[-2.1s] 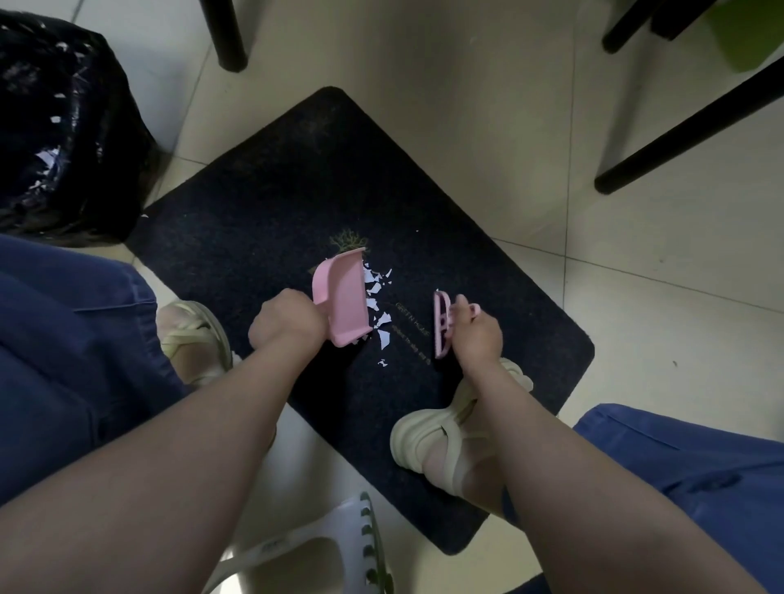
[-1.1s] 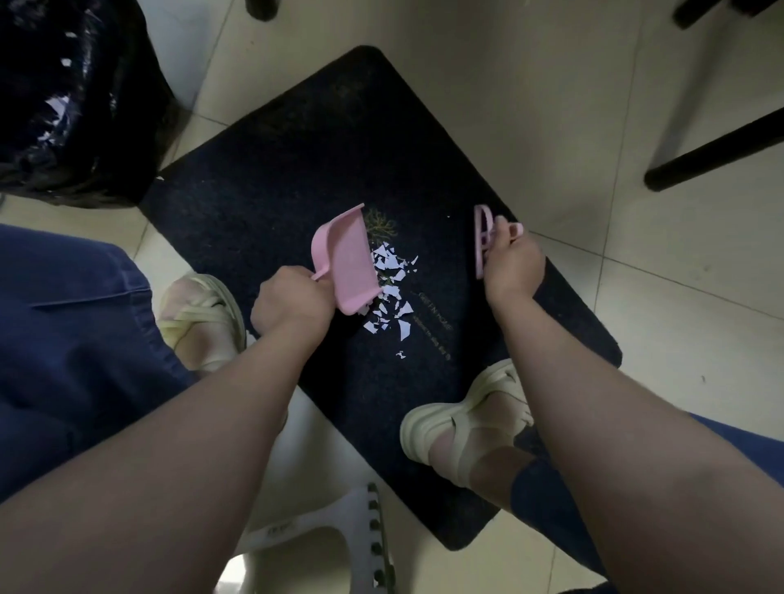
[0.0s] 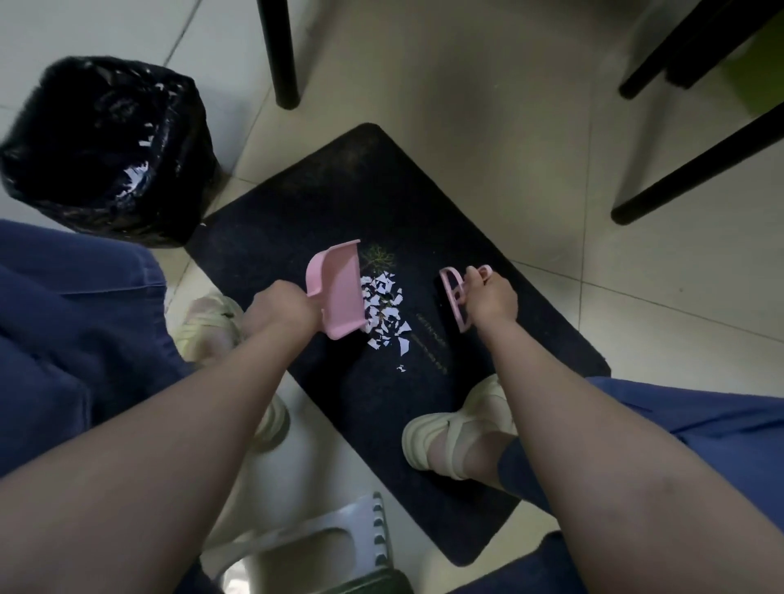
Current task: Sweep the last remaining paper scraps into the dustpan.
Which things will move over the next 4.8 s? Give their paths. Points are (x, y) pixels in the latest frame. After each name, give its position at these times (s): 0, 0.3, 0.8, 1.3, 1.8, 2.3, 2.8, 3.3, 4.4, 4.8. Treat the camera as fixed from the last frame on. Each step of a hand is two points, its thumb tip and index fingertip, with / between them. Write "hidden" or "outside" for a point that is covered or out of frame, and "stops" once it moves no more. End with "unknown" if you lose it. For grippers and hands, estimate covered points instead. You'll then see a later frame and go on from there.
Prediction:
pink dustpan: (337, 290) (326, 297) (360, 260) (346, 265) (328, 269) (299, 290) (339, 291) (363, 292) (347, 291) (348, 292)
small pink hand brush: (458, 296) (439, 312) (450, 255) (460, 253) (445, 247) (393, 238) (466, 254) (490, 268) (455, 278) (451, 285)
left hand: (309, 309)/(307, 313) (298, 315)/(302, 322) (335, 279)/(342, 289) (323, 285)/(332, 293) (305, 291)/(313, 297) (277, 308)/(280, 320) (316, 306)/(316, 318) (341, 304)/(342, 314) (326, 308)/(330, 316) (325, 308)/(331, 318)
right hand: (474, 267)/(466, 289) (443, 292)/(442, 307) (459, 237)/(457, 248) (474, 234)/(469, 248) (452, 233)/(443, 244) (397, 230)/(392, 228) (477, 247)/(479, 256) (508, 260)/(501, 269) (467, 267)/(459, 275) (470, 276)/(457, 279)

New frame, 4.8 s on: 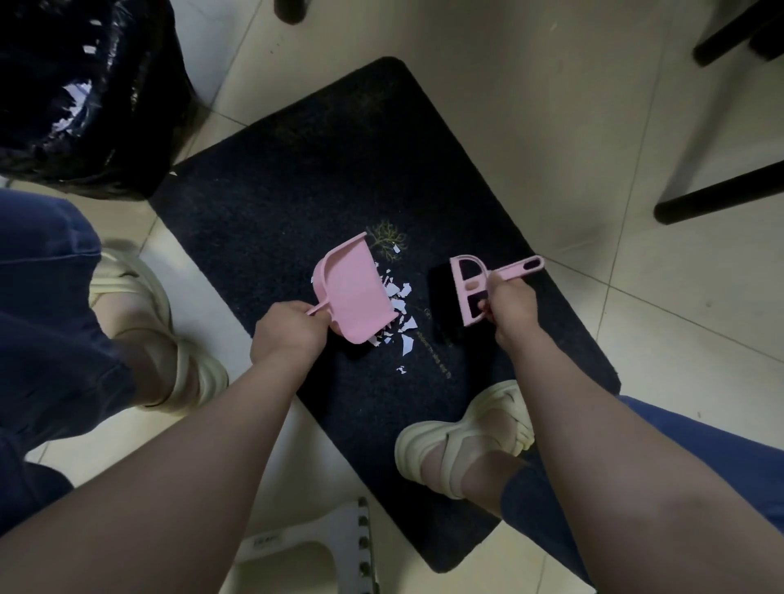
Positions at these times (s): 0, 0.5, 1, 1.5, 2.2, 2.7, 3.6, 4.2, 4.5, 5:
pink dustpan: (353, 289) (348, 294) (328, 290) (278, 321) (252, 321) (277, 317) (269, 314) (278, 312) (280, 321) (303, 315)
small pink hand brush: (473, 287) (498, 282) (468, 272) (403, 250) (317, 243) (368, 259) (317, 236) (351, 269) (334, 261) (399, 221)
left hand: (324, 306)/(330, 321) (320, 309)/(325, 322) (298, 307)/(301, 324) (246, 341)/(242, 362) (219, 336)/(214, 363) (251, 330)/(247, 358) (244, 330)/(239, 354) (249, 331)/(248, 348) (252, 336)/(251, 358) (270, 339)/(266, 355)
right hand: (497, 279)/(481, 280) (516, 275)/(500, 279) (488, 263)/(474, 266) (412, 250)/(405, 252) (328, 245)/(319, 210) (386, 254)/(372, 239) (327, 238)/(322, 231) (364, 267)/(353, 257) (348, 264)/(332, 256) (397, 231)/(392, 223)

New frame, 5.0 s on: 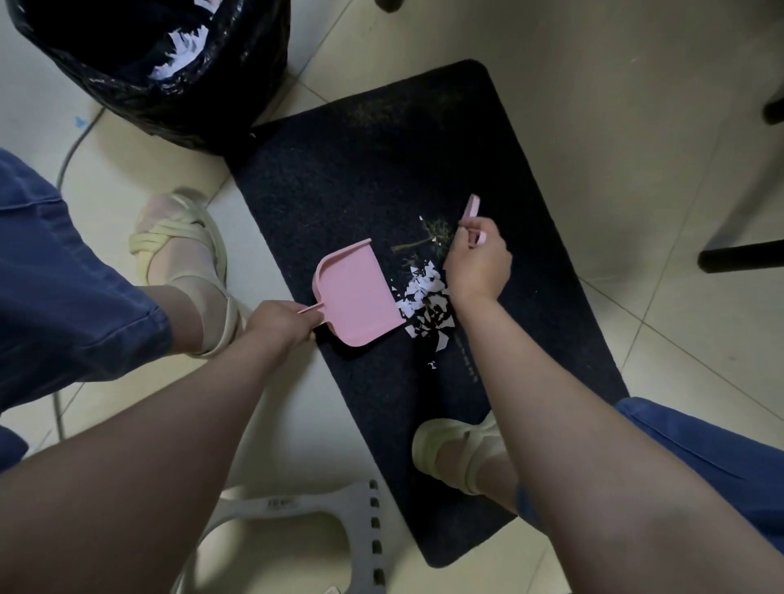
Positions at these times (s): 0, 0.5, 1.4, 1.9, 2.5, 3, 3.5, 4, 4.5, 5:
pink dustpan: (356, 294) (361, 305) (359, 318) (357, 317) (357, 317) (357, 335) (355, 342) (352, 339) (348, 330) (348, 325)
small pink hand brush: (469, 220) (428, 239) (429, 277) (452, 294) (415, 280) (469, 328) (448, 332) (450, 329) (432, 321) (407, 310)
pile of white paper scraps: (425, 301) (425, 301) (419, 310) (413, 307) (369, 306) (370, 325) (367, 328) (365, 325) (359, 320) (356, 314)
left hand: (322, 311)/(316, 325) (330, 317)/(323, 333) (322, 330)/(308, 358) (322, 332)/(306, 345) (320, 331)/(311, 350) (320, 342)/(307, 365) (318, 350)/(301, 375) (315, 350)/(301, 370) (312, 340)/(300, 359) (313, 338)/(301, 358)
right hand: (466, 229)/(461, 221) (434, 238)/(434, 242) (442, 276)/(434, 282) (465, 291)/(451, 305) (429, 280)/(418, 285) (492, 312)/(476, 333) (462, 317)/(456, 317) (467, 312)/(459, 315) (446, 307)/(441, 307) (416, 292)/(410, 294)

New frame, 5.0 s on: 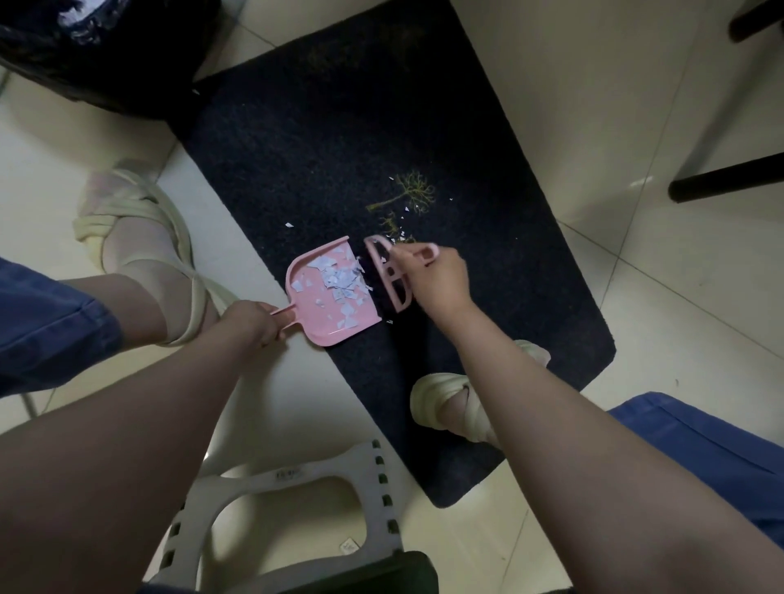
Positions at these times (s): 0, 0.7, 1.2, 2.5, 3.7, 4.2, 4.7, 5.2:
small pink hand brush: (391, 269) (418, 263) (415, 273) (424, 291) (436, 297) (425, 310) (418, 303) (446, 312)
right hand: (398, 250)/(392, 252) (423, 239)/(417, 242) (424, 250)/(420, 256) (433, 267)/(427, 275) (446, 270)/(440, 285) (459, 292)/(449, 307) (456, 292)/(440, 304) (483, 308)/(467, 317)

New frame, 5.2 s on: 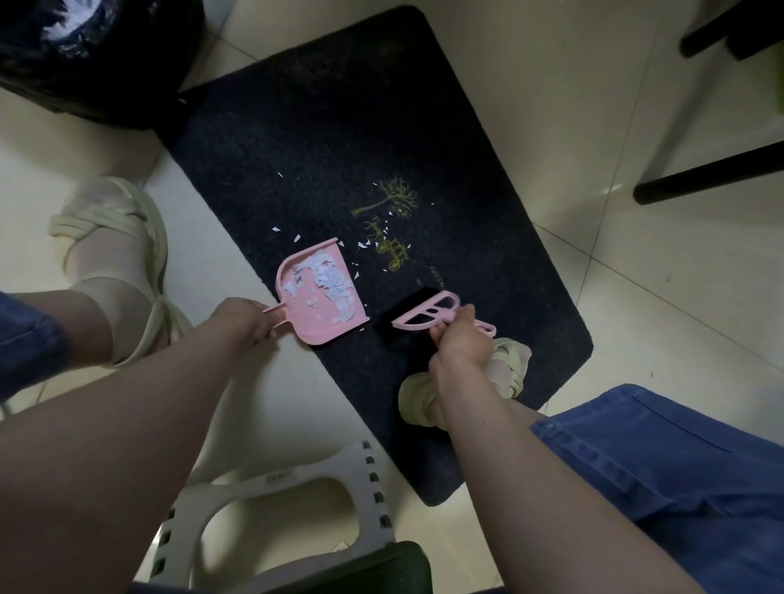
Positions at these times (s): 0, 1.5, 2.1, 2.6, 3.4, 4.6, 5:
pink dustpan: (320, 293) (304, 300) (305, 294) (311, 287) (314, 286) (274, 290) (279, 289)
small pink hand brush: (430, 311) (376, 297) (402, 275) (382, 257) (373, 253) (345, 210) (330, 239)
pile of white paper scraps: (328, 282) (313, 288) (312, 283) (318, 274) (319, 273) (266, 288) (271, 289)
left hand: (286, 309)/(276, 333) (272, 311)/(249, 340) (268, 305)/(250, 334) (275, 306)/(268, 331) (281, 308)/(275, 323) (245, 319)/(249, 334) (251, 320)/(253, 339)
right hand: (465, 306)/(450, 315) (396, 293)/(391, 289) (423, 263)/(416, 265) (398, 238)/(392, 246) (376, 234)/(370, 240) (352, 195)/(352, 194) (341, 221)/(337, 226)

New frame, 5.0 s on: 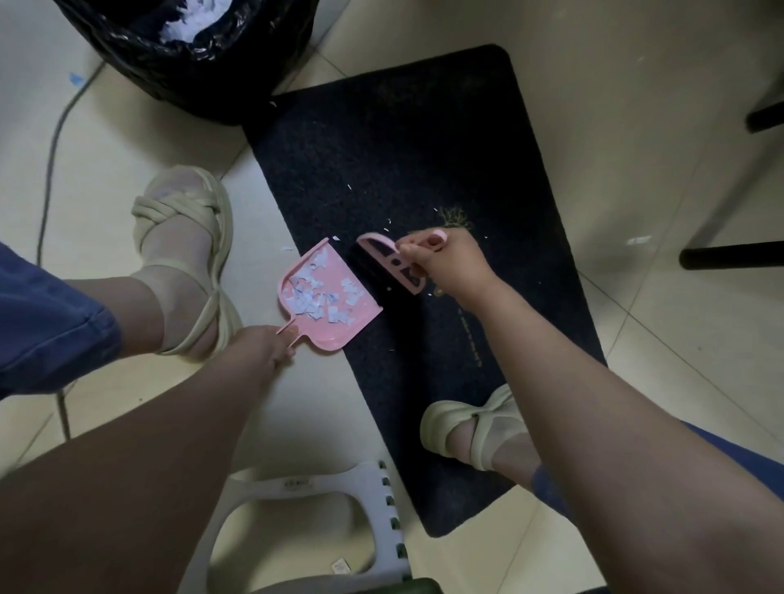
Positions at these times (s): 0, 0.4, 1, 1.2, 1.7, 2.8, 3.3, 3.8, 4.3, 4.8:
pink dustpan: (326, 296) (321, 290) (321, 290) (320, 289) (320, 288) (348, 277) (349, 276) (349, 276) (346, 276) (326, 258)
small pink hand brush: (393, 261) (373, 185) (363, 214) (371, 238) (389, 233) (406, 250) (423, 250) (430, 239) (418, 260) (390, 205)
pile of white paper scraps: (318, 295) (314, 288) (313, 286) (313, 287) (313, 286) (340, 276) (340, 277) (340, 276) (339, 275) (317, 257)
left hand: (295, 322)/(292, 341) (295, 317)/(295, 331) (295, 319)/(295, 332) (296, 319)/(295, 332) (294, 317)/(295, 330) (321, 301)/(320, 317) (321, 300)/(318, 311) (320, 299)/(316, 310) (320, 299)/(314, 309) (300, 287)/(299, 301)
right hand: (407, 246)/(402, 249) (383, 182)/(378, 178) (370, 207)/(367, 208) (374, 221)/(371, 225) (393, 211)/(390, 216) (414, 227)/(410, 235) (432, 226)/(426, 232) (445, 213)/(442, 225) (433, 225)/(434, 239) (404, 177)/(400, 187)

